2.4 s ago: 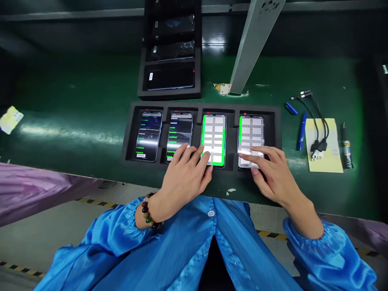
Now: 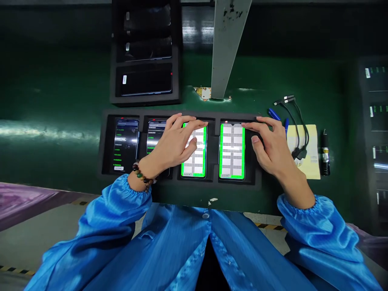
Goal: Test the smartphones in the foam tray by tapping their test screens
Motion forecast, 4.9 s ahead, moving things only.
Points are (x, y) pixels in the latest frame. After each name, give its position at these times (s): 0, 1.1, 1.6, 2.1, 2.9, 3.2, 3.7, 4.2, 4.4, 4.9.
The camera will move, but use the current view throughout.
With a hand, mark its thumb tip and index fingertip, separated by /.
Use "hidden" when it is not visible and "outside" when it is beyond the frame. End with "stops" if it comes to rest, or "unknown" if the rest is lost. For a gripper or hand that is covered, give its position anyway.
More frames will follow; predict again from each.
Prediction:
left hand: (195, 138)/(207, 125) (189, 139)/(195, 127) (187, 160)/(196, 145) (185, 184)/(195, 174) (191, 179)/(202, 173) (181, 171)/(190, 161) (194, 172)/(205, 161) (185, 165)/(193, 153) (195, 165)/(204, 155) (187, 156)/(194, 147)
right hand: (254, 138)/(243, 125) (242, 139)/(231, 129) (244, 159)/(232, 148) (245, 183)/(230, 179) (255, 178)/(242, 170) (239, 175)/(227, 164) (254, 170)/(243, 160) (245, 164)/(232, 152) (252, 164)/(240, 152) (247, 156)/(236, 146)

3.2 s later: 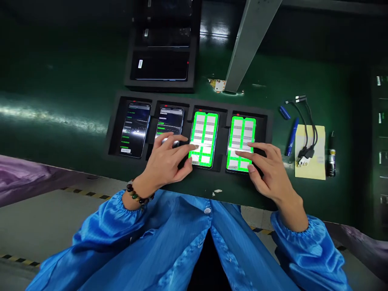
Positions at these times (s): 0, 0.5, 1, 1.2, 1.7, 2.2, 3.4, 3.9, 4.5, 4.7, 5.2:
left hand: (189, 158)/(199, 149) (202, 160)/(214, 150) (194, 152)/(203, 141) (204, 153)/(213, 143) (197, 143)/(204, 135) (193, 133)/(200, 125) (122, 124)/(112, 114) (117, 120)/(128, 116) (157, 128)/(168, 123) (163, 130)/(174, 125) (190, 133)/(199, 129)
right hand: (248, 166)/(236, 154) (263, 162)/(253, 151) (256, 155)/(243, 143) (263, 155)/(250, 143) (258, 147)/(246, 137) (244, 137)/(234, 125) (261, 133)/(255, 120) (255, 138)/(244, 130) (244, 142)/(233, 132) (256, 144)/(245, 134) (257, 159)/(244, 149)

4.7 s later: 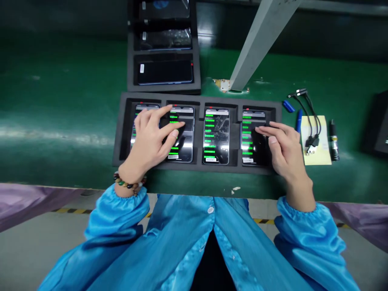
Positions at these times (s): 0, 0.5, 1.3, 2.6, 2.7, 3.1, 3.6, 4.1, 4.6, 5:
left hand: (178, 134)/(187, 128) (206, 134)/(212, 129) (119, 143)/(134, 139) (125, 136)/(141, 128) (122, 138)/(139, 130) (123, 140)/(140, 132) (117, 144)/(140, 140) (115, 146)/(136, 138) (129, 141)/(135, 124) (133, 135)/(135, 119)
right hand: (272, 138)/(258, 130) (276, 152)/(260, 144) (197, 156)/(186, 149) (188, 152)/(177, 144) (188, 152)/(177, 144) (189, 151)/(178, 142) (193, 148)/(182, 138) (196, 144)/(183, 133) (239, 142)/(228, 132) (263, 146)/(251, 137)

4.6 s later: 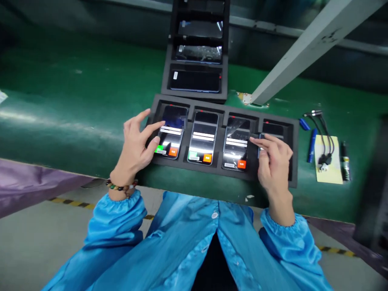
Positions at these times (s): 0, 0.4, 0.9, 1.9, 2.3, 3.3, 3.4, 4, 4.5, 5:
left hand: (160, 138)/(165, 123) (166, 133)/(166, 118) (180, 112)/(178, 108) (184, 106)/(184, 104) (216, 112)/(207, 114) (208, 112)/(205, 109) (195, 115)/(196, 107) (158, 137)/(150, 122) (156, 144)/(149, 125) (160, 141)/(164, 129)
right hand: (261, 151)/(250, 141) (283, 158)/(271, 148) (288, 131)/(282, 127) unknown

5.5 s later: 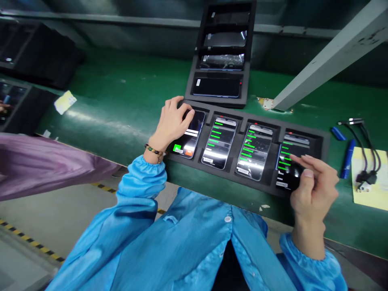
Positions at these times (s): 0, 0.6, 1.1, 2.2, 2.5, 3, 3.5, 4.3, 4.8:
left hand: (196, 111)/(192, 111) (187, 102)/(188, 112) (177, 150)/(173, 123) (181, 130)/(185, 127) (174, 131)/(179, 133) (170, 143)/(178, 141) (202, 134)/(193, 112) (181, 132)/(174, 114) (187, 137)/(180, 115)

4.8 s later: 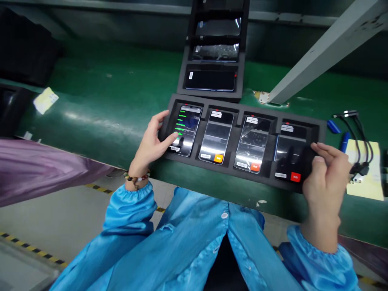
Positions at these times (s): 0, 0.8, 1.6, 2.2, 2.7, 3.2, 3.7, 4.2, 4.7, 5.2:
left hand: (181, 134)/(172, 111) (202, 119)/(195, 94) (226, 126)/(238, 109) (178, 115)/(169, 101) (175, 124)/(178, 125) (178, 126)/(183, 119) (213, 136)/(220, 129) (238, 139)/(248, 135) (210, 132)/(217, 120) (163, 131)/(165, 119)

